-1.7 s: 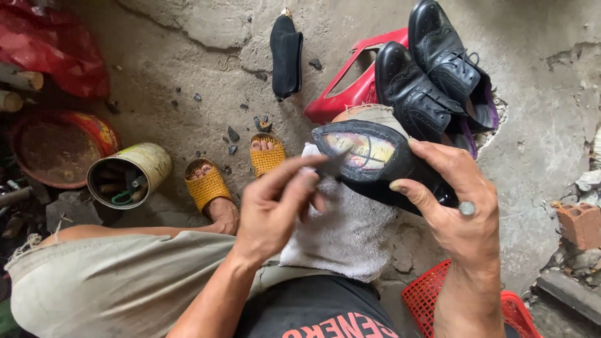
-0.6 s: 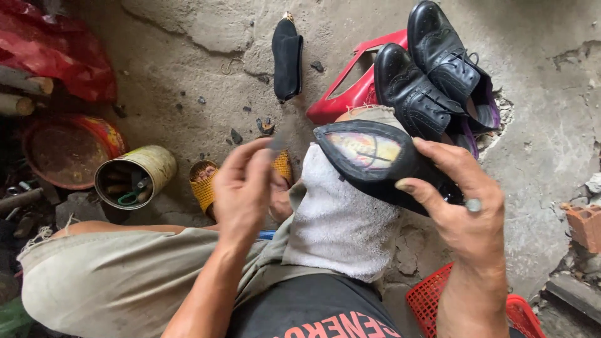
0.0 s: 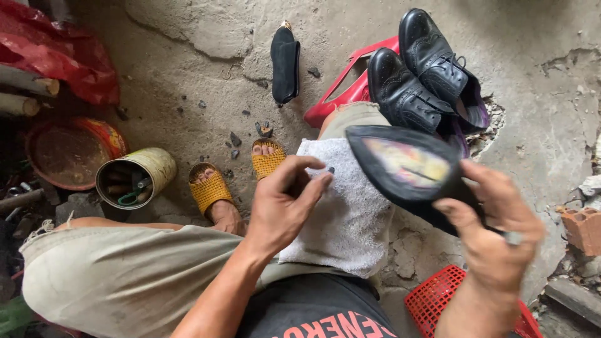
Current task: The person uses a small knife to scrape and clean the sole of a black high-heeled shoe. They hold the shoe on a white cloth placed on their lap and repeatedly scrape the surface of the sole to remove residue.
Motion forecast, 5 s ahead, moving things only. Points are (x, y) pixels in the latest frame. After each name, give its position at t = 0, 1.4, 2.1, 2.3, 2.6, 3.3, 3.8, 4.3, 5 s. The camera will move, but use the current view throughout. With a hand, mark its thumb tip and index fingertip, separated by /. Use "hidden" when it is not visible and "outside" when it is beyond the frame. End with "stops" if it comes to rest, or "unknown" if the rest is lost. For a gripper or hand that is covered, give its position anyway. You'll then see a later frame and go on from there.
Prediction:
black high-heeled ankle boot with worn sole: (423, 180) (382, 166) (372, 158) (371, 158) (373, 157) (373, 156) (373, 157) (378, 156) (384, 156)
small flat metal knife: hidden (233, 157) (334, 187) (351, 178) (356, 174) (318, 160) (303, 152) (258, 148) hidden
left hand: (328, 179)/(325, 170) (263, 142)/(264, 145) (330, 209)/(334, 169) (336, 197)/(346, 167) (340, 195)/(350, 166) (315, 177)/(322, 147) (306, 160)/(302, 152) (257, 159)/(260, 152) (281, 163)/(284, 159)
right hand: (442, 205)/(470, 169) (384, 191)/(399, 166) (371, 185)/(384, 157) (374, 184)/(382, 158) (376, 182)/(383, 157) (373, 184)/(385, 159) (377, 185)/(390, 161) (386, 177)/(402, 146) (390, 176)/(407, 143)

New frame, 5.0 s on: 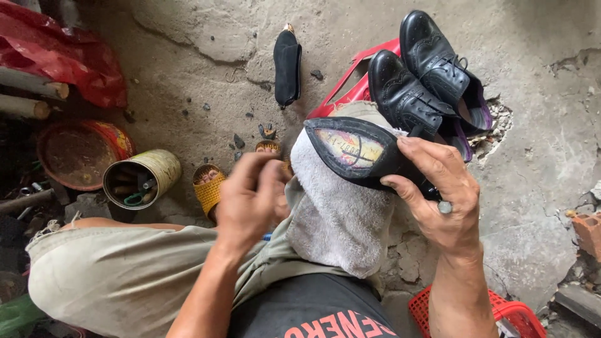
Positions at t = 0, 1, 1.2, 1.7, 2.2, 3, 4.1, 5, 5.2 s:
black high-heeled ankle boot with worn sole: (380, 158) (309, 190) (313, 180) (306, 202) (307, 199) (237, 209) (228, 208) (234, 214) (233, 215)
left hand: (278, 166)/(280, 161) outside outside outside unknown
right hand: (387, 179)/(403, 145) (329, 171)/(312, 172) (334, 156)/(334, 164) (325, 175)/(317, 168) (339, 181)/(328, 168) (268, 255)/(272, 191) (323, 182)/(290, 154) (296, 223)/(285, 177) (291, 222)/(280, 177)

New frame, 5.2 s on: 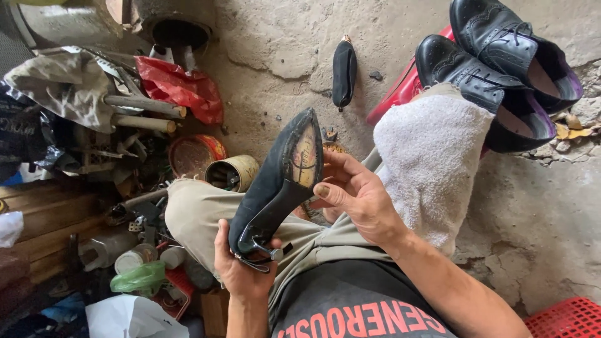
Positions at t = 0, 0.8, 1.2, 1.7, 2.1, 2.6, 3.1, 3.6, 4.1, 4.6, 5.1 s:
black high-heeled ankle boot with worn sole: (277, 188) (279, 188) (282, 188) (284, 187) (284, 187) (259, 178) (298, 179) (420, 172) (432, 156) (429, 150) (428, 145)
left hand: (223, 220)/(256, 209) (227, 220)/(263, 215) (231, 220)/(267, 217) (232, 220)/(270, 220) (233, 220)/(269, 217) (220, 225)/(253, 222) (300, 255)/(306, 232) (199, 208)/(196, 208) (207, 199)/(189, 186) stops
right hand: (318, 189)/(314, 154) (316, 189)/(311, 157) (319, 188)/(315, 155) (320, 188)/(316, 157) (319, 188)/(316, 156) (305, 216)/(292, 178) (320, 207)/(315, 170) (457, 205)/(464, 158) (452, 181)/(466, 143) (445, 173)/(459, 134) (443, 167)/(458, 129)

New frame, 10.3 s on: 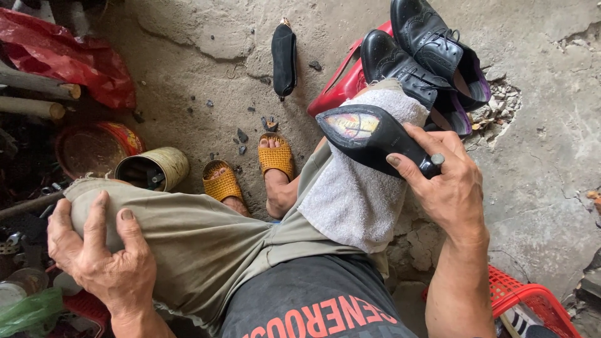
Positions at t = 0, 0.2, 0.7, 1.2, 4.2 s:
left hand: (122, 211)/(102, 196) (122, 212)/(103, 197) (122, 211)/(101, 197) (122, 211)/(102, 197) outside

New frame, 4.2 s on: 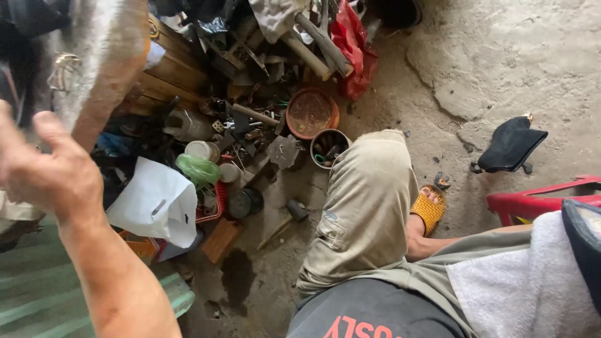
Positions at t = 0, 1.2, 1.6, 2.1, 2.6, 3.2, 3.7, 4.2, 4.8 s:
black high-heeled ankle boot with worn sole: hidden (586, 291) outside outside (550, 192) (532, 189) (532, 190) (540, 186) (543, 186)
small flat metal knife: hidden (374, 213) (500, 223) (518, 197) (470, 186) (456, 186) (467, 177) (472, 178) (508, 200)
left hand: (40, 115)/(4, 102) (354, 206)/(355, 195) (480, 224)/(483, 211) (513, 192)/(511, 189) (501, 185)/(499, 178) (467, 184)/(468, 182) (476, 175)/(478, 174) (490, 178)/(485, 173) (523, 200)/(532, 187)

